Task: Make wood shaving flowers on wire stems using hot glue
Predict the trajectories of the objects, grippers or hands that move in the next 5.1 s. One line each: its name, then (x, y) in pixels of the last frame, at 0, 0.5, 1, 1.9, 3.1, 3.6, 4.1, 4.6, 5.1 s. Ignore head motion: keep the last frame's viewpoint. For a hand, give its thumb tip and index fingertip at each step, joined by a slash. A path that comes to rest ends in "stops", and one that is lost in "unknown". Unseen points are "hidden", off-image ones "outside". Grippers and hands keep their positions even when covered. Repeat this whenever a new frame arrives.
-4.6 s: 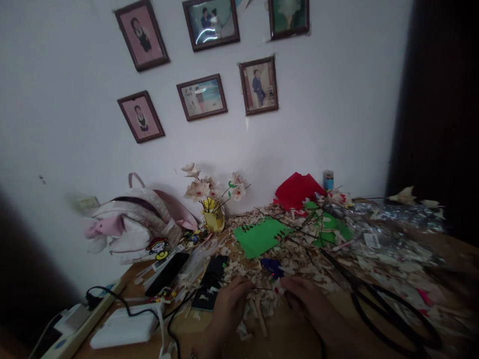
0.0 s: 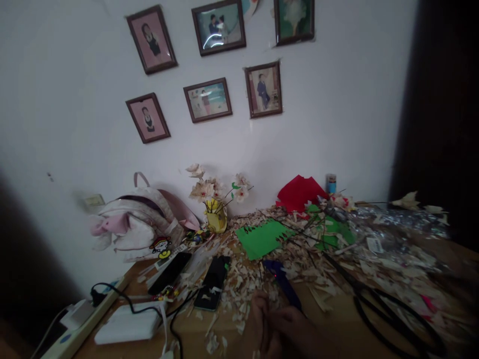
wood shaving flower on wire stem: (263, 324) (215, 293) (228, 280) (256, 290) (260, 290) (258, 284) (260, 284) (259, 282) (257, 279)
right hand: (268, 315)/(266, 324) (270, 301)/(271, 318) (272, 302)/(269, 304) (276, 298)/(271, 297) (277, 297)/(270, 294) (278, 298)/(275, 297) (280, 298)/(276, 295) (281, 292)/(276, 290) (280, 294)/(279, 296)

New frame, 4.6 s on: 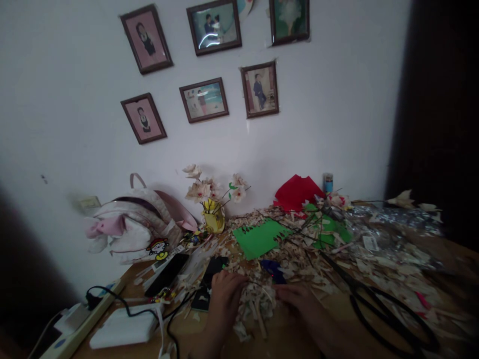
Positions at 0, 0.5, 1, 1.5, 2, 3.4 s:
wood shaving flower on wire stem: (256, 282) (254, 279) (254, 282) (254, 282) (227, 284) (254, 284)
left hand: (245, 283)/(250, 282) (242, 278)/(245, 277) (245, 282)/(249, 281) (244, 281)/(248, 279) (224, 262)/(229, 271) (274, 314)/(259, 301)

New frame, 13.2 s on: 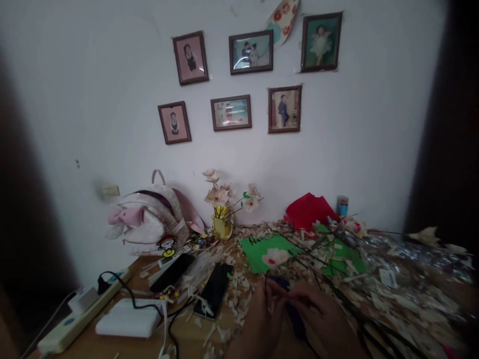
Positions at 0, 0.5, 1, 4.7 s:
wood shaving flower on wire stem: (274, 260) (262, 237) (283, 288) (296, 288)
left hand: (280, 296)/(279, 295) (252, 271)/(261, 273) (267, 286)/(277, 287) (260, 283)/(270, 278)
right hand: (291, 300)/(288, 302) (297, 298)/(297, 298) (298, 292)/(300, 293) (307, 286)/(306, 283)

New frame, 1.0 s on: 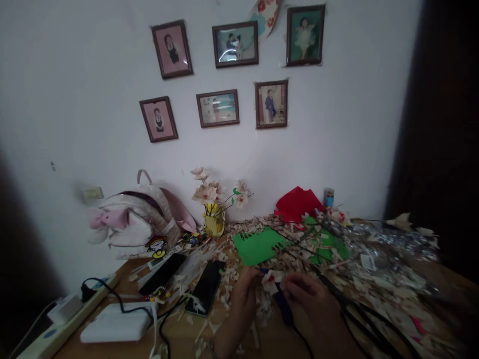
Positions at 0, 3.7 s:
wood shaving flower on wire stem: (270, 279) (283, 278)
left hand: (255, 279)/(265, 279) (249, 276)/(259, 271)
right hand: (283, 282)/(286, 283) (291, 276)/(291, 273)

